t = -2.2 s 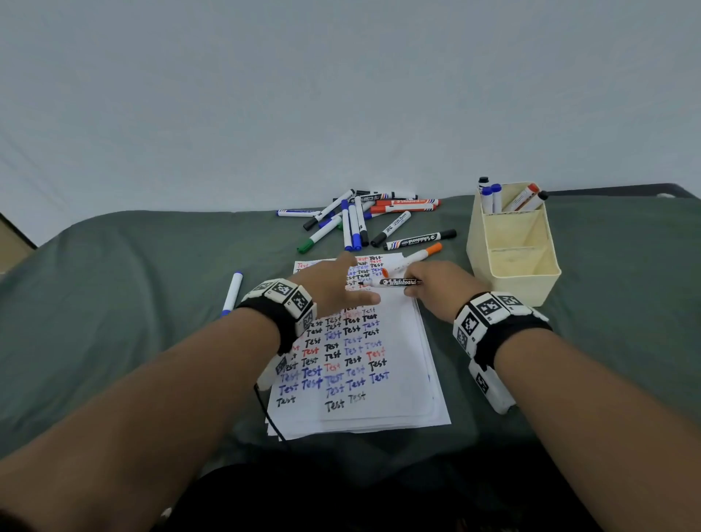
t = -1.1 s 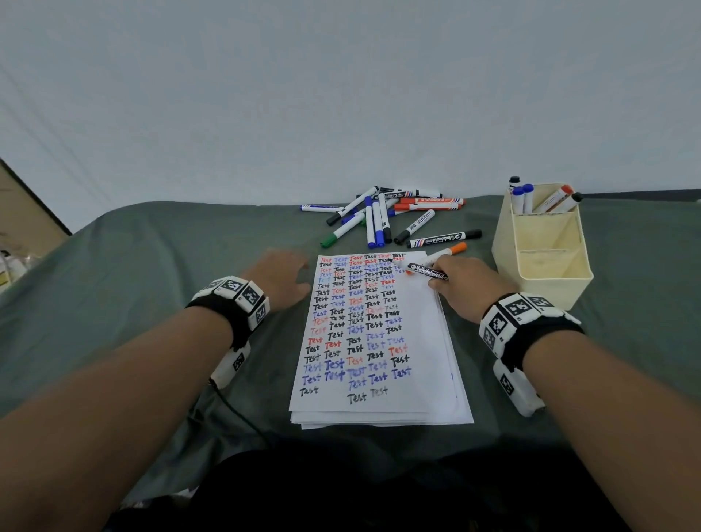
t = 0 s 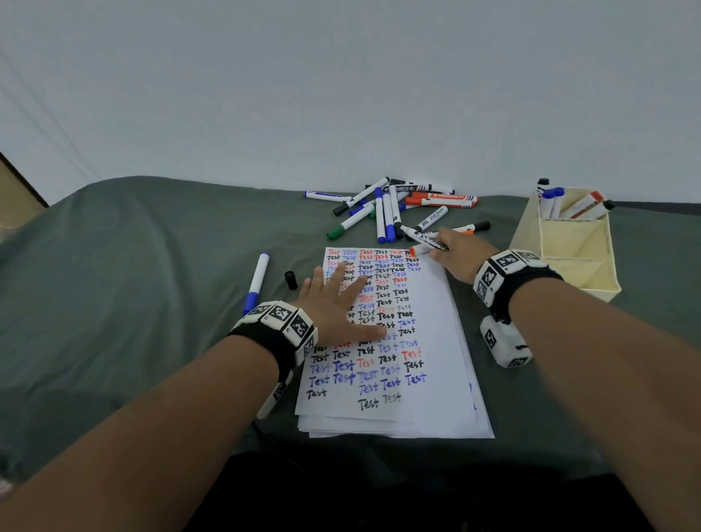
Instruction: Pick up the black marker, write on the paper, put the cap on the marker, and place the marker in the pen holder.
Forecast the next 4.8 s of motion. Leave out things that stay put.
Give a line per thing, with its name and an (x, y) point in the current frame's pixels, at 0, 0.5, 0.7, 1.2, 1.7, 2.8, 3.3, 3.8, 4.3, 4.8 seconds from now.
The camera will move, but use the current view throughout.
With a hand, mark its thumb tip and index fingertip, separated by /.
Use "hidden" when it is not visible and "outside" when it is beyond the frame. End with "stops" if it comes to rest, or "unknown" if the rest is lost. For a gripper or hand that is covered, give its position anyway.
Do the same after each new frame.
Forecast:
black marker with white barrel: (423, 238) (420, 238) (420, 237) (448, 232) (459, 240) (459, 249) (463, 249) (462, 249) (466, 248) (471, 248)
right hand: (432, 248)/(440, 247) (423, 246)/(431, 247) (425, 245)/(432, 247) (437, 217)/(434, 208) (454, 233)/(447, 236) (430, 257)/(434, 257) (433, 256)/(436, 257) (433, 257)/(437, 256) (438, 259)/(441, 258) (441, 257)/(444, 254)

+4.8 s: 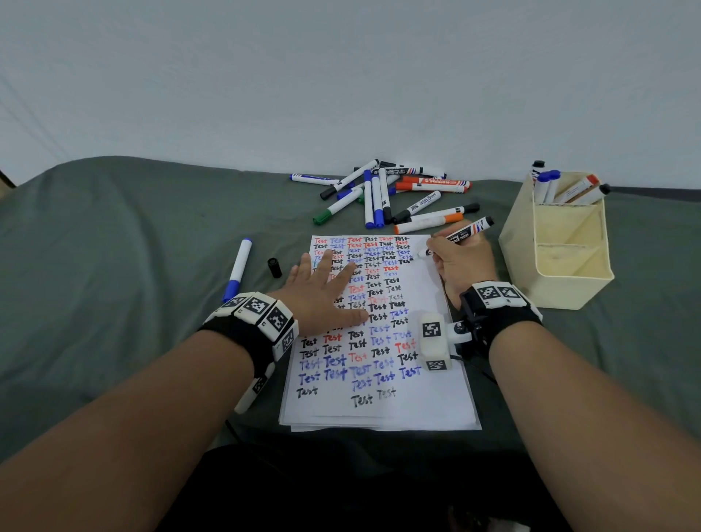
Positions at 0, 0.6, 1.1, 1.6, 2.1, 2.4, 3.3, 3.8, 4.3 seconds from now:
black marker with white barrel: (462, 234) (461, 234) (463, 241) (434, 259) (430, 260) (427, 259) (419, 262) (414, 267) (409, 270)
black marker cap: (274, 268) (274, 268) (274, 268) (274, 268) (279, 270) (310, 257) (355, 259) (364, 267) (362, 271)
left hand: (368, 315)/(353, 264) (368, 315)/(353, 264) (367, 314)/(352, 262) (362, 297)/(347, 259) (278, 275)/(284, 254) (301, 253)/(302, 256) (346, 257)/(349, 252) (357, 267)/(359, 265) (353, 268)/(353, 268)
right hand: (431, 244)/(434, 241) (430, 246)/(432, 239) (431, 238)/(440, 237) (431, 254)/(431, 249) (428, 260)/(430, 254) (428, 261)/(429, 254) (425, 265)/(421, 257) (420, 270)/(414, 260) (414, 271)/(410, 262)

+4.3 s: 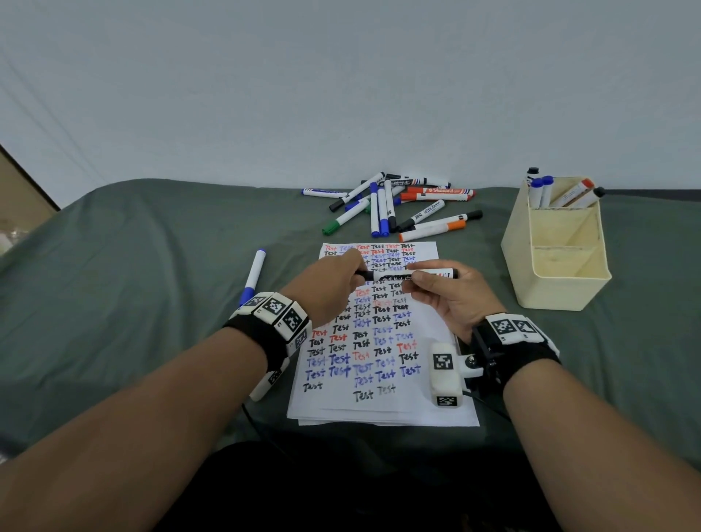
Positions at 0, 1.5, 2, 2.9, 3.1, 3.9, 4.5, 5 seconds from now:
black marker with white barrel: (411, 274) (582, 118) (568, 157) (549, 193) stops
black marker cap: (365, 275) (563, 175) hidden hidden hidden hidden hidden hidden
black marker with white barrel: (448, 220) (448, 220) (448, 220) (448, 220) (448, 220) (448, 220) (439, 218) (421, 241)
left hand: (357, 273)/(358, 274) (382, 320)/(355, 261) (382, 320)/(356, 261) (381, 320)/(356, 260) (381, 322)/(354, 262) (428, 219)/(423, 213) (431, 221)/(404, 218) (415, 242)/(406, 239)
right hand: (413, 275)/(410, 266) (583, 101)/(609, 31) (560, 154)/(569, 122) (423, 286)/(453, 248) (420, 291)/(450, 253) (419, 292)/(450, 253) (419, 291)/(449, 254) (434, 256)/(431, 224)

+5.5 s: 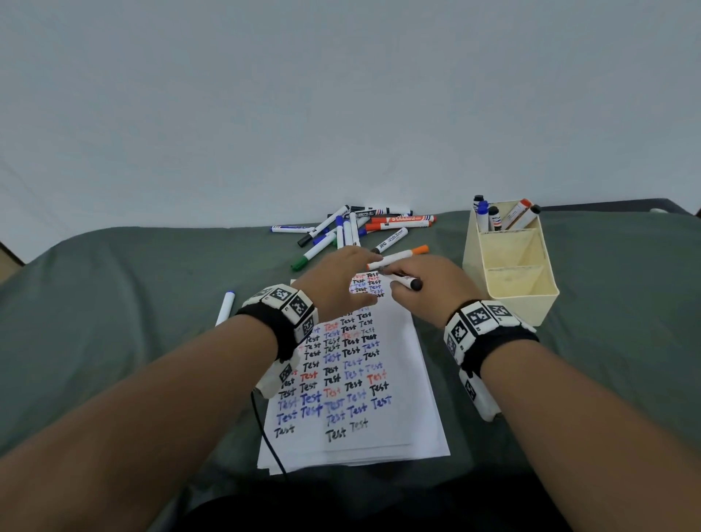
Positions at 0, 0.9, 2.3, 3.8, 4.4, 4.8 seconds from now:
black marker with white barrel: (399, 280) (383, 283) (391, 265) (419, 272) stops
left hand: (376, 297)/(381, 258) (372, 289)/(369, 285) (338, 332)/(325, 290) (349, 350)/(335, 298) stops

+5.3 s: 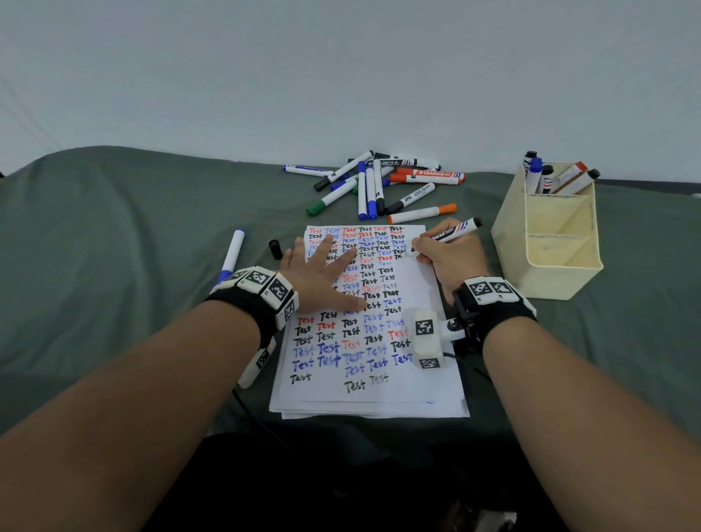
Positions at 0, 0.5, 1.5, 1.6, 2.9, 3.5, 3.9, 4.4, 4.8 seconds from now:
black marker with white barrel: (448, 235) (449, 233) (455, 234) (455, 234) (452, 234) (441, 235) (423, 236) (413, 240) (409, 244)
black marker cap: (275, 249) (275, 249) (275, 249) (275, 249) hidden (290, 239) (336, 239) (358, 237) (364, 245)
left hand: (367, 304)/(353, 250) (367, 304)/(353, 250) (367, 305)/(353, 250) (367, 304)/(353, 250) (327, 256)/(325, 234) (291, 239)/(291, 239) (328, 229)/(324, 234) (348, 232)/(345, 234) (356, 241)/(357, 240)
right hand: (415, 241)/(421, 240) (416, 242)/(423, 242) (422, 240)/(425, 235) (423, 242)/(424, 236) (425, 228)/(430, 230) (422, 232)/(439, 232) (419, 237)/(422, 231) (411, 242)/(415, 233) (407, 246)/(411, 235)

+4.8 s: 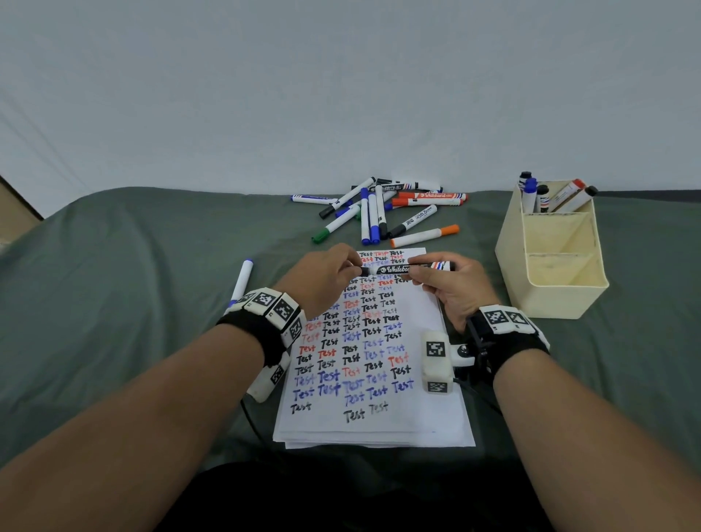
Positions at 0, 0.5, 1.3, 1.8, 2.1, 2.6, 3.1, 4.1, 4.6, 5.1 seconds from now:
black marker with white barrel: (409, 268) (409, 269) (409, 270) (410, 253) (481, 172) (556, 138) (553, 155) (549, 183) stops
black marker cap: (363, 271) (363, 271) (364, 275) (367, 258) (435, 200) (547, 180) hidden hidden hidden hidden
left hand: (356, 267)/(358, 266) (357, 269)/(364, 268) (361, 272)/(363, 268) (374, 319)/(357, 267) (375, 317)/(357, 265) (375, 318)/(356, 266) (376, 318)/(356, 266) (374, 318)/(357, 267) (371, 255)/(366, 232) (391, 225)/(383, 210)
right hand: (406, 270)/(411, 259) (408, 273)/(410, 260) (400, 274)/(408, 263) (410, 260)/(420, 249) (484, 162)/(522, 128) (557, 121)/(556, 75) (551, 174)/(551, 203) (403, 291)/(424, 251) (402, 301)/(423, 256) (401, 302)/(422, 257)

